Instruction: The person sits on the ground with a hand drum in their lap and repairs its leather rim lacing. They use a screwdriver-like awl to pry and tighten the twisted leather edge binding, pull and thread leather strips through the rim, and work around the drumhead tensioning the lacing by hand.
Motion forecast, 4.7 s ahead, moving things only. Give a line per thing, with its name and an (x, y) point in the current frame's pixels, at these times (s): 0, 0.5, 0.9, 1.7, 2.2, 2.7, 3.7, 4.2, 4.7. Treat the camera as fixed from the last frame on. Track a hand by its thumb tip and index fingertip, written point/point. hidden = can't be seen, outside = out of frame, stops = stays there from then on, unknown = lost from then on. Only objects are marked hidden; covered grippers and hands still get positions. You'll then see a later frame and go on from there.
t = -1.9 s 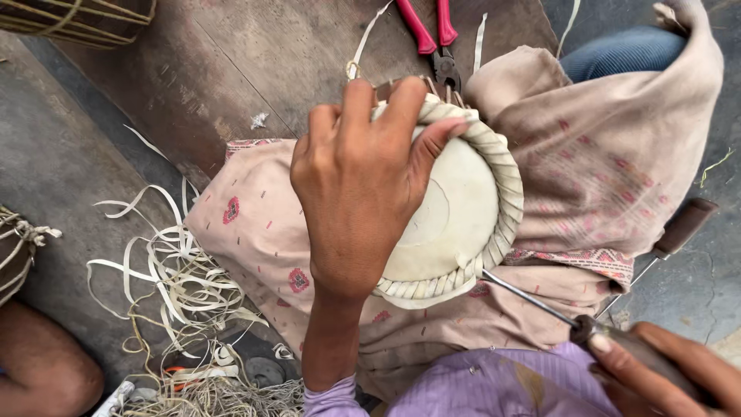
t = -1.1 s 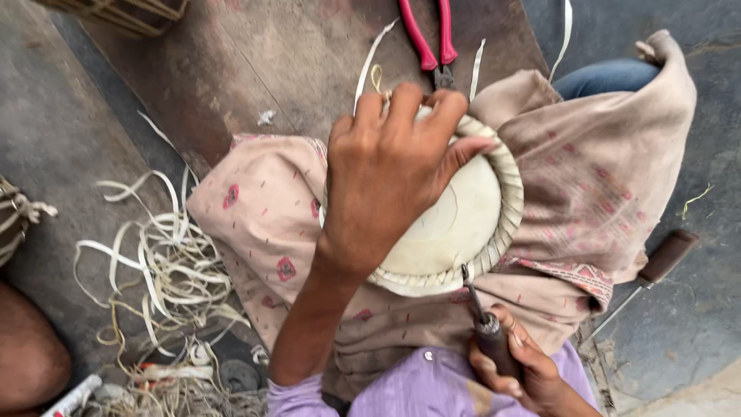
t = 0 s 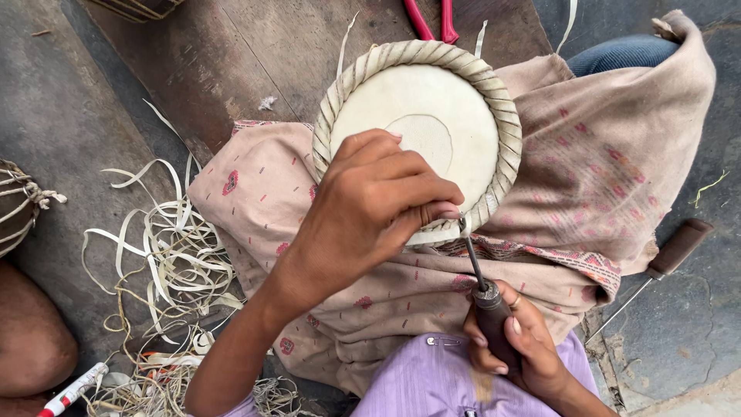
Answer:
hand drum with cream head and braided rim: (417, 141) (417, 146) (418, 149) (419, 150) (422, 149) (427, 156) (437, 158) (417, 147) (419, 150)
awl with dark round wooden handle: (486, 295) (479, 298) (478, 296) (478, 296) (483, 294) (525, 320) (628, 355) hidden hidden
left hand: (450, 215)/(453, 195) (455, 225)/(452, 212) (421, 228)/(447, 217) (449, 228)/(444, 222) (463, 230)/(455, 210) (457, 230)/(447, 232) (476, 228)/(469, 223) (444, 231)/(441, 220) (431, 241)/(442, 231)
right hand: (515, 324)/(475, 298) (509, 326)/(470, 293) (511, 325)/(471, 293) (495, 325)/(477, 290) (475, 322)/(474, 281) (478, 332)/(495, 313) (611, 316)/(639, 327) (586, 236)/(587, 246) (587, 239)/(585, 250)

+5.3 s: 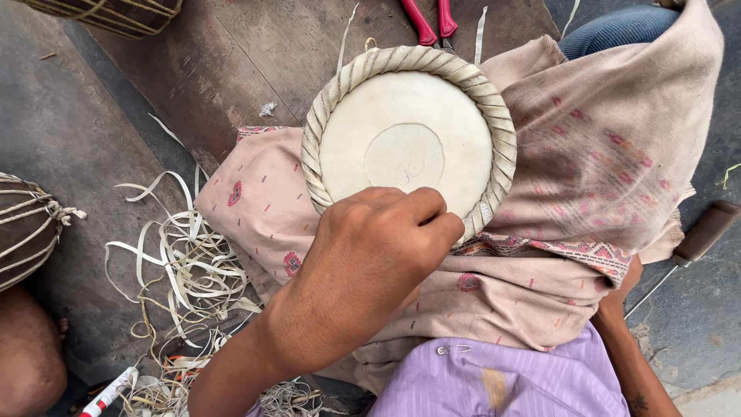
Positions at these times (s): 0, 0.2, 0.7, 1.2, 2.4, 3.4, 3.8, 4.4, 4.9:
left hand: (423, 252)/(434, 239) (442, 243)/(451, 230) (415, 245)/(440, 229) (426, 256)/(443, 231) (453, 241)/(450, 232) (447, 247)/(460, 239) (426, 243)/(450, 223) (434, 251)/(439, 235) (436, 238)/(445, 229)
right hand: (604, 226)/(603, 236) (603, 229)/(612, 229) (584, 231)/(610, 225) (458, 249)/(494, 245) (474, 228)/(491, 228) (468, 241)/(478, 241) (605, 208)/(632, 208) (592, 247)/(610, 237) (724, 273)/outside

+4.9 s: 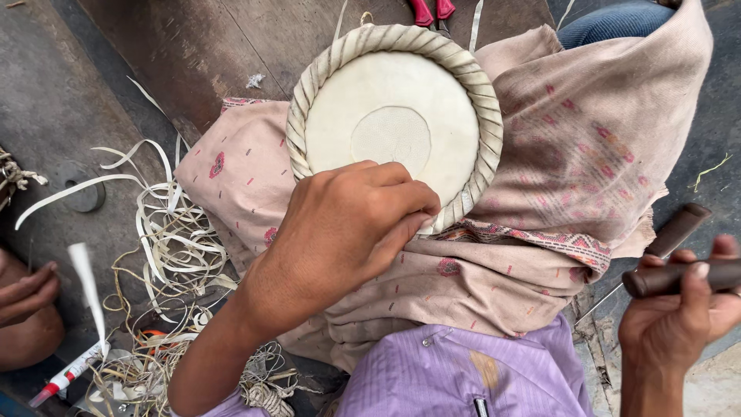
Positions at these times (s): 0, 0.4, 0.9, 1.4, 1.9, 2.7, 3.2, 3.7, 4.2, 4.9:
hand drum with cream head and braided rim: (395, 130) (389, 119) (391, 120) (394, 119) (394, 115) (395, 117) (399, 121) (396, 114) (394, 116) (385, 122)
awl with dark round wooden handle: (695, 278) (505, 288) (499, 278) (512, 282) (504, 281) (515, 278) (555, 277) (532, 291) (544, 110) (511, 86)
left hand: (422, 220)/(431, 211) (423, 206)/(422, 200) (424, 208)/(419, 201) (413, 220)/(425, 196) (420, 204)/(423, 197) (420, 202)/(422, 194) (406, 195)/(417, 196) (418, 197)/(419, 191) (403, 203)/(420, 194) (420, 203)/(433, 188)
right hand: (690, 270)/(712, 255) (499, 307)/(520, 284) (503, 305)/(517, 275) (520, 314)/(533, 276) (514, 314)/(525, 278) (533, 311)/(541, 272) (595, 325)/(569, 262) (578, 323)/(521, 279) (525, 176)/(591, 112) (494, 142)/(536, 91)

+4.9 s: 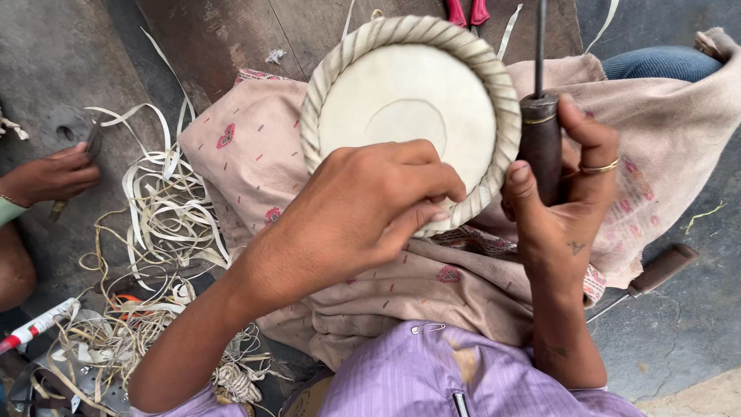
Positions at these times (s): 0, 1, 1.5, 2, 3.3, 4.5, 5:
hand drum with cream head and braided rim: (411, 125) (413, 119) (413, 119) (415, 117) (369, 107) (422, 131) (429, 139)
awl with dark round wooden handle: (540, 111) (545, 111) (559, 218) (539, 235) (498, 272) (491, 301) (460, 293)
left hand: (435, 212)/(451, 199) (449, 202)/(470, 187) (443, 226)/(462, 204) (428, 206)/(460, 195) (410, 137)/(399, 127) (437, 76)/(408, 9) (436, 82)/(402, 21)
right hand: (513, 163)/(562, 120) (517, 159)/(568, 118) (481, 225)/(528, 207) (512, 265)/(545, 219) (501, 312)/(494, 245) (492, 330)/(498, 282) (493, 309)/(444, 278)

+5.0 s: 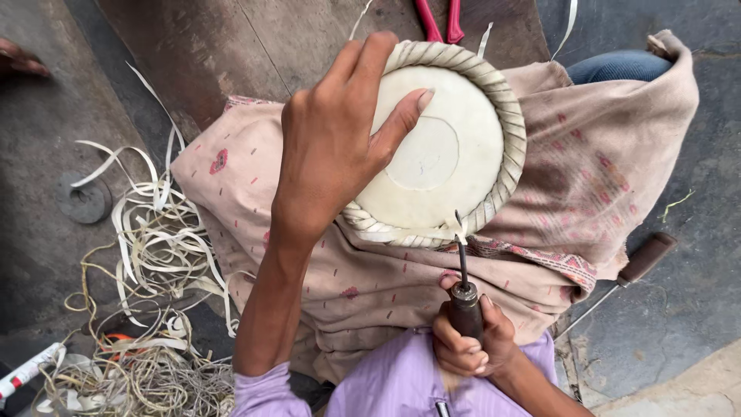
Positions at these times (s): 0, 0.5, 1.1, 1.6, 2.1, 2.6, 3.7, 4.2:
awl with dark round wooden handle: (464, 294) (477, 284) (468, 291) (461, 289) (460, 289) (459, 290) (461, 288) (472, 291)
left hand: (427, 92)/(392, 38) (427, 225)/(446, 225) (445, 225)/(442, 210) (442, 216)/(442, 206) (443, 215)/(440, 205) (441, 219)/(437, 213) (454, 223)/(441, 218) (436, 224)/(429, 198)
right hand: (498, 306)/(448, 281) (474, 317)/(467, 295) (496, 313)/(452, 308) (473, 321)/(445, 295) (469, 320)/(441, 294) (467, 319)/(442, 295) (459, 322)/(439, 294) (463, 232)/(459, 202)

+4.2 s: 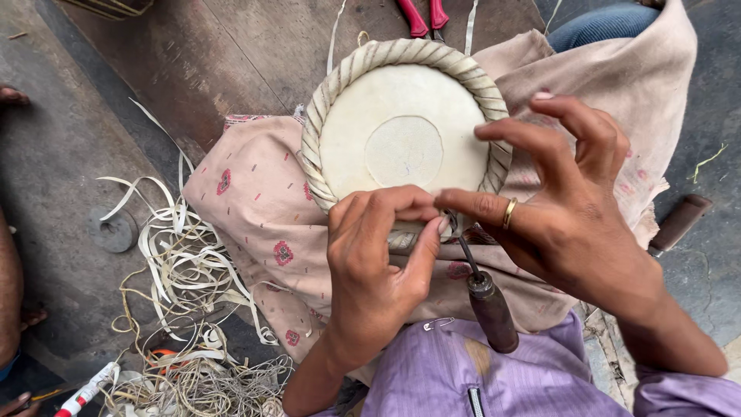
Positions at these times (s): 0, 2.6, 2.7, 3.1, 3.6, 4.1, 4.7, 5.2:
hand drum with cream head and braided rim: (406, 145) hidden (400, 143) (403, 146) (407, 137) (423, 122) (339, 85) (370, 74)
awl with dark round wooden handle: (482, 287) (559, 232) (514, 231) (520, 230) (528, 178) (532, 70) (451, 109) (474, 91)
long white leather lacing strip: hidden hidden hidden hidden hidden hidden (351, 200) (499, 241)
right hand: (467, 227)/(458, 197) (527, 238)/(539, 227) (480, 238)/(488, 236) (478, 225)/(483, 230) (491, 194)/(494, 199) (499, 93)/(484, 82) (436, 113)/(448, 85) (450, 98)/(458, 74)

